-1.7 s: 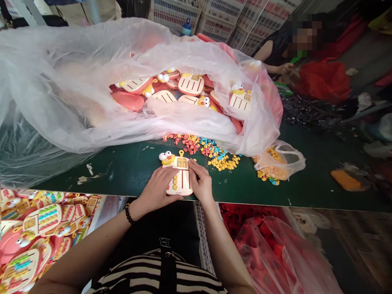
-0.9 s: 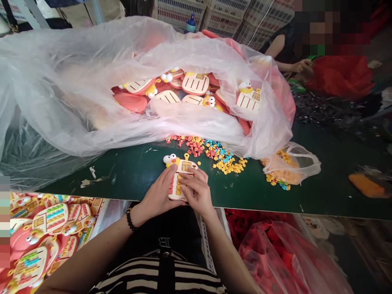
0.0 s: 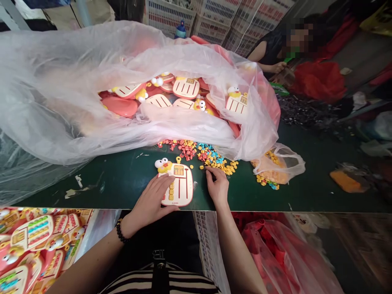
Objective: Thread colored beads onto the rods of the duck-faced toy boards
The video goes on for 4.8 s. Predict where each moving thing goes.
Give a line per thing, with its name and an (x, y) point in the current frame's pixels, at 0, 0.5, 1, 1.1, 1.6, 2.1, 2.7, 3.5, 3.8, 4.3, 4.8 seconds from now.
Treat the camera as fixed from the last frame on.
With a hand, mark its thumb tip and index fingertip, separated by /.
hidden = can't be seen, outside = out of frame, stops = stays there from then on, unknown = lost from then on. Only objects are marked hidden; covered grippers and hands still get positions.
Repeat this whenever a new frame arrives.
duck-faced toy board: (177, 184) (178, 182) (174, 179) (171, 175) (170, 178) (169, 180) (168, 178) (168, 177) (171, 181) stops
blue bead: hidden hidden hidden hidden hidden hidden (177, 164) (173, 169) (174, 173) hidden hidden
left hand: (177, 205)/(175, 177) (177, 203)/(177, 179) (175, 199)/(171, 172) (173, 195)/(169, 171) (172, 197)/(173, 178) (176, 198)/(175, 182) (176, 197)/(176, 181) (175, 196)/(171, 172) (177, 199)/(174, 172) (180, 202)/(182, 180) (178, 202)/(181, 184)
right hand: (208, 169)/(203, 167) (217, 168)/(219, 161) (218, 151)/(216, 149) (215, 149)/(212, 146) (209, 146)/(206, 142) (199, 152)/(195, 148) (179, 164)/(172, 163) (178, 172)/(170, 168) (184, 166)/(180, 165) (204, 153)/(200, 153) (179, 174)/(176, 162)

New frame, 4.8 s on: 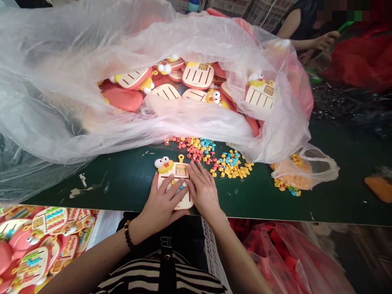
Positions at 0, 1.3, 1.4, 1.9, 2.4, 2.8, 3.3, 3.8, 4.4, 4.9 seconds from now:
blue bead: hidden hidden (189, 168) hidden hidden hidden hidden (182, 193) stops
left hand: (185, 207)/(189, 188) (186, 206)/(185, 186) (186, 207)/(185, 187) (186, 206)/(184, 185) (187, 210)/(186, 188) (187, 211)/(187, 190) (186, 209)/(186, 189) (186, 207)/(184, 182) (185, 207)/(186, 186) (185, 208)/(186, 186)
right hand: (187, 178)/(184, 164) (188, 172)/(182, 164) (192, 170)/(185, 162) (188, 180)/(183, 171) (215, 150)/(211, 145) (196, 162)/(193, 161) (192, 168)/(183, 162) (186, 185)/(183, 169) (243, 150)/(237, 145) (239, 122)/(242, 123)

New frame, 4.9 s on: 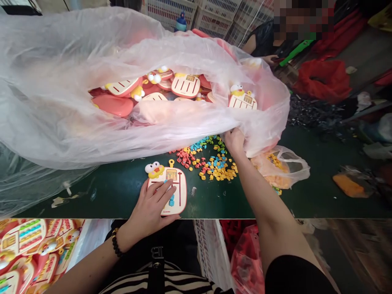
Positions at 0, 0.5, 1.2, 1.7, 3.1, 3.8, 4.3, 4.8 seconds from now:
green bead: hidden hidden (213, 154) (179, 173) (181, 192) stops
green bead: hidden hidden hidden hidden (180, 169) (179, 186) stops

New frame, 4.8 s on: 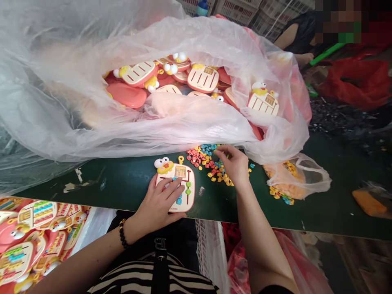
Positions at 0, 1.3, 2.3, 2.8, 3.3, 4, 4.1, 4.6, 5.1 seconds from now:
green bead: (188, 192) (187, 196) (187, 198) (187, 198) (187, 198) (187, 203) stops
green bead: (189, 185) (188, 186) (187, 190) (187, 190) (187, 190) (187, 197) stops
green bead: (214, 151) (188, 178) (187, 182) (187, 182) (187, 182) (187, 191) stops
green bead: hidden (219, 151) (188, 173) (188, 173) (188, 173) (188, 186) stops
yellow bead: hidden hidden (200, 168) (198, 171) (195, 175) (195, 170) (196, 171) (189, 170) (188, 169)
right hand: (212, 151)/(209, 151) (220, 152)/(216, 151) (200, 172)/(195, 170) (201, 166)/(198, 166) (198, 172)/(197, 172) (195, 172)/(195, 167) (195, 172)/(196, 169) (191, 169)/(188, 168) (188, 170)/(185, 169)

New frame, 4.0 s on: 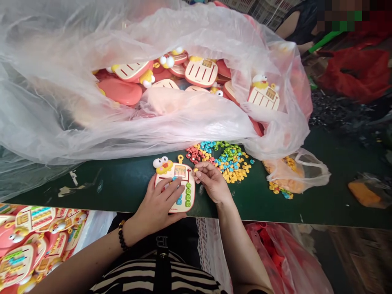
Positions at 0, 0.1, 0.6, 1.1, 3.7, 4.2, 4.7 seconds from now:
left hand: (185, 211)/(185, 188) (185, 211)/(185, 188) (186, 212)/(186, 188) (185, 209)/(186, 187) (118, 183)/(115, 175) (122, 180)/(127, 175) (127, 91)/(122, 88)
right hand: (196, 172)/(196, 167) (196, 172)/(196, 168) (191, 169)/(188, 167) (189, 170)/(185, 168) unknown

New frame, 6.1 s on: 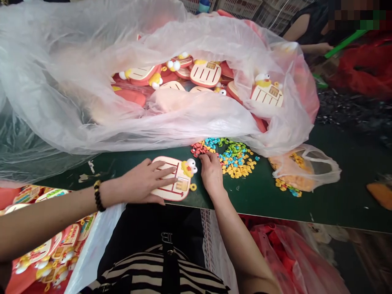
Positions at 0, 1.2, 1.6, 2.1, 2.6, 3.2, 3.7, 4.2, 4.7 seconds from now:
duck-faced toy board: (171, 178) (180, 172) (181, 176) (181, 176) (183, 179) (182, 179) (182, 178) (183, 177) (185, 175)
left hand: (166, 202)/(178, 183) (182, 197)/(184, 178) (185, 205)/(180, 170) (184, 204)/(182, 177) (184, 204)/(184, 173) (182, 203)/(174, 189) (180, 199)/(176, 181) (182, 202)/(179, 181) (180, 195)/(178, 168)
right hand: (202, 159)/(196, 156) (185, 181)/(178, 165) (199, 153)/(194, 152) (195, 173)/(187, 163) (197, 159)/(190, 155) (194, 172)/(192, 162) (180, 183)/(171, 171) (197, 160)/(192, 158) (177, 183)/(169, 172)

